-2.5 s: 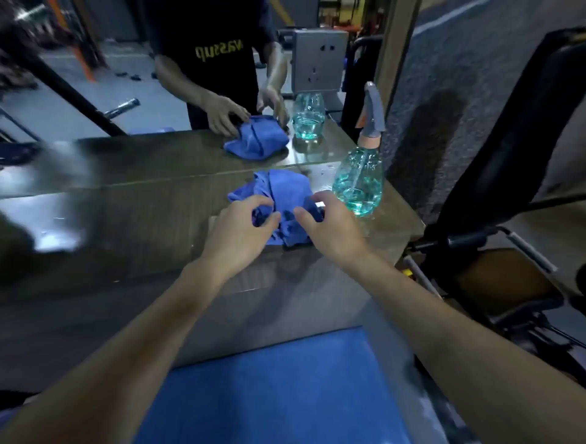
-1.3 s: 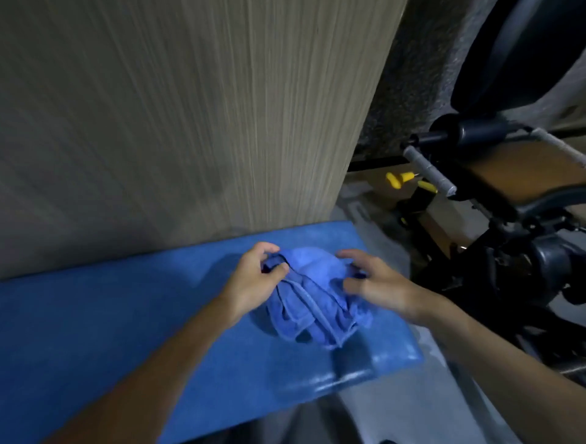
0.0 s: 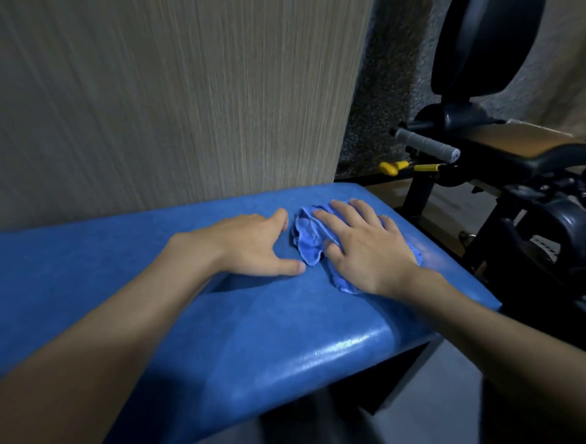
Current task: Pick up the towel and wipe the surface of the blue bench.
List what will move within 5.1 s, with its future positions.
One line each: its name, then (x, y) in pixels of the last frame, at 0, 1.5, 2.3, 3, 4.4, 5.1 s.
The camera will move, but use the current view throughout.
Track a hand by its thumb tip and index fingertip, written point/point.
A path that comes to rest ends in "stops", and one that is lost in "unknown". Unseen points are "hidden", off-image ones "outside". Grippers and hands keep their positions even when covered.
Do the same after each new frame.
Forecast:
blue towel: (341, 243) (368, 256) (345, 193) (416, 266) (396, 257) (333, 194)
left hand: (303, 267)/(282, 234) (318, 275)/(295, 235) (357, 274)/(329, 231) (358, 279)/(325, 237) (331, 284)/(307, 232) (327, 287)/(308, 232)
right hand: (327, 239)/(317, 208) (358, 261)/(351, 223) (337, 195)/(334, 181) (410, 276)/(396, 236) (392, 270)/(372, 228) (326, 200)/(319, 186)

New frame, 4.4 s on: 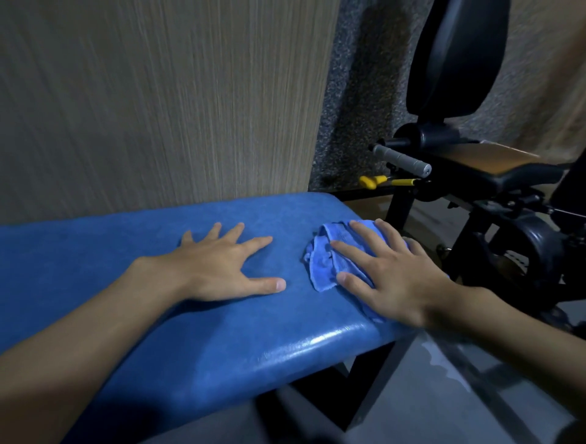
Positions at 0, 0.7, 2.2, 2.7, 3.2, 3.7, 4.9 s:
blue towel: (352, 261) (304, 202) (298, 215) (330, 276) (281, 202) (298, 236) (280, 215)
left hand: (285, 286)/(271, 236) (282, 289)/(273, 237) (262, 281)/(257, 236) (251, 276)/(242, 232) (249, 281)/(243, 236) (251, 279)/(242, 234) (246, 278)/(235, 236)
right hand: (344, 272)/(332, 233) (296, 208)/(291, 194) (291, 222)/(283, 205) (328, 287)/(313, 241) (268, 206)/(268, 194) (295, 243)/(285, 222) (276, 223)/(268, 208)

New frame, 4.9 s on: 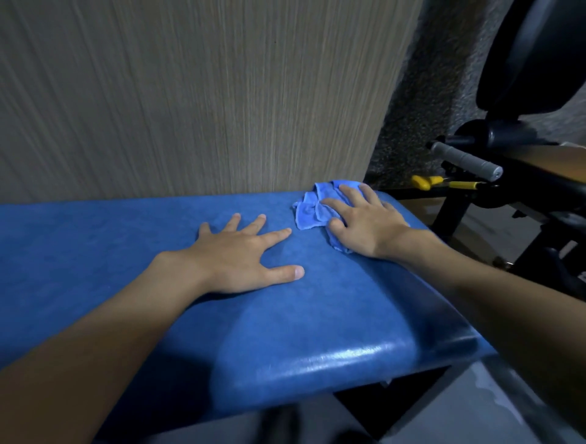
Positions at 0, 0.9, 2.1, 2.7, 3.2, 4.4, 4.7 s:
blue towel: (335, 211) (321, 206) (364, 286) (313, 208) (339, 302) (318, 256) (343, 306)
left hand: (303, 274)/(290, 229) (297, 278)/(285, 231) (434, 292)/(395, 236) (351, 198)/(330, 179) (404, 314)/(371, 244) (373, 265)/(347, 219) (415, 324)/(376, 245)
right hand: (331, 219)/(322, 203) (311, 213)/(308, 196) (440, 252)/(423, 246) (415, 253)/(383, 232) (402, 251)/(386, 242) (377, 250)/(363, 229) (375, 252)/(366, 229)

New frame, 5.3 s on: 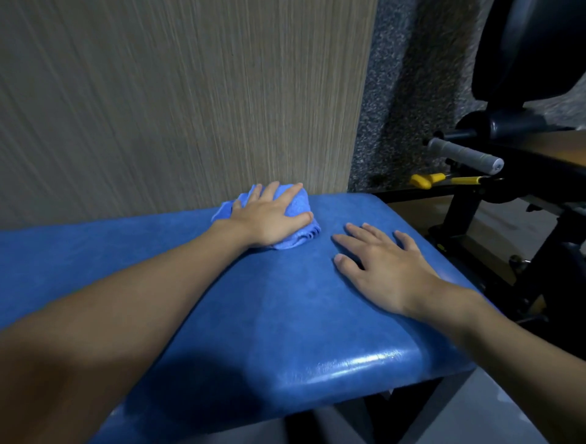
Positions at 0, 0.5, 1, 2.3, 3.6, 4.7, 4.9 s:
blue towel: (273, 217) (281, 284) (277, 294) (264, 337) (254, 343) (252, 273) (251, 330)
left hand: (309, 214)/(299, 185) (332, 292)/(317, 235) (332, 301)/(318, 245) (324, 355)/(308, 266) (324, 351)/(296, 261) (292, 270)/(281, 221) (302, 336)/(287, 256)
right hand: (335, 252)/(331, 231) (337, 254)/(333, 232) (330, 252)/(322, 231) (329, 250)/(321, 234) (321, 261)/(318, 238) (307, 255)/(304, 232) (309, 255)/(305, 236)

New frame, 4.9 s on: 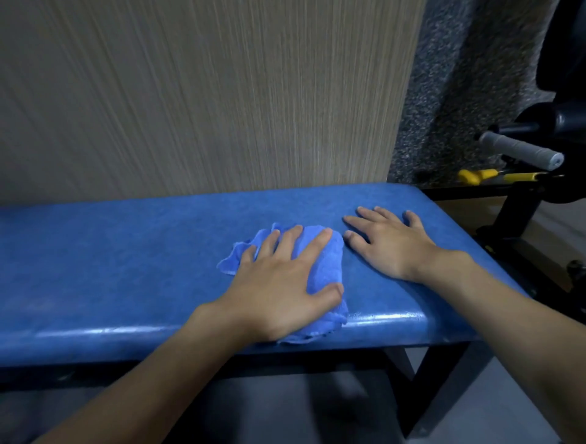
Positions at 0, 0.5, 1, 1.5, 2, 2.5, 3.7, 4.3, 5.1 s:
blue towel: (295, 281) (283, 214) (286, 225) (283, 268) (281, 201) (280, 269) (274, 238) (264, 239) (264, 257)
left hand: (336, 285)/(327, 228) (313, 207)/(307, 180) (319, 226)/(310, 191) (327, 275)/(317, 220) (311, 197)/(304, 173) (321, 274)/(312, 221) (308, 238)/(301, 202) (294, 235)/(294, 203) (299, 258)/(296, 215)
right hand: (346, 231)/(344, 216) (333, 228)/(330, 211) (333, 228)/(330, 212) (337, 213)/(329, 213) (328, 223)/(326, 209) (329, 224)/(328, 211) (324, 224)/(324, 209) (314, 220)/(315, 206) (315, 219)/(315, 206)

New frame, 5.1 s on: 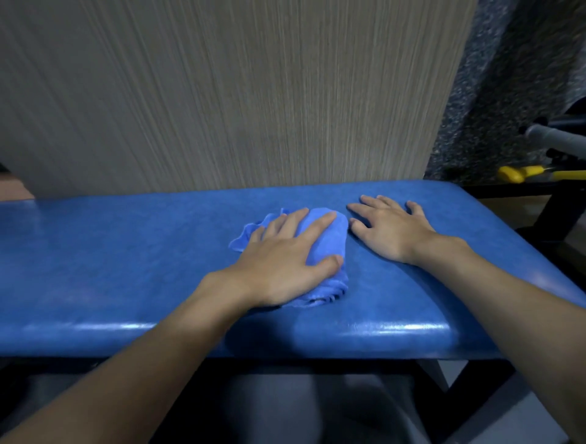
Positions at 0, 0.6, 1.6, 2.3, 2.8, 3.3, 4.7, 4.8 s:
blue towel: (299, 256) (295, 220) (284, 292) (283, 200) (269, 286) (271, 213) (266, 205) (267, 199)
left hand: (338, 258)/(331, 212) (325, 217)/(321, 188) (322, 299)/(320, 236) (311, 196)/(305, 172) (307, 292)/(305, 231) (302, 208)/(299, 181) (295, 199)/(292, 177) (296, 194)/(292, 173)
right hand: (350, 217)/(348, 203) (348, 217)/(347, 203) (344, 209)/(342, 201) (334, 220)/(333, 203) (334, 219)/(332, 211) (326, 219)/(324, 204) (318, 220)/(317, 206) (318, 220)/(318, 204)

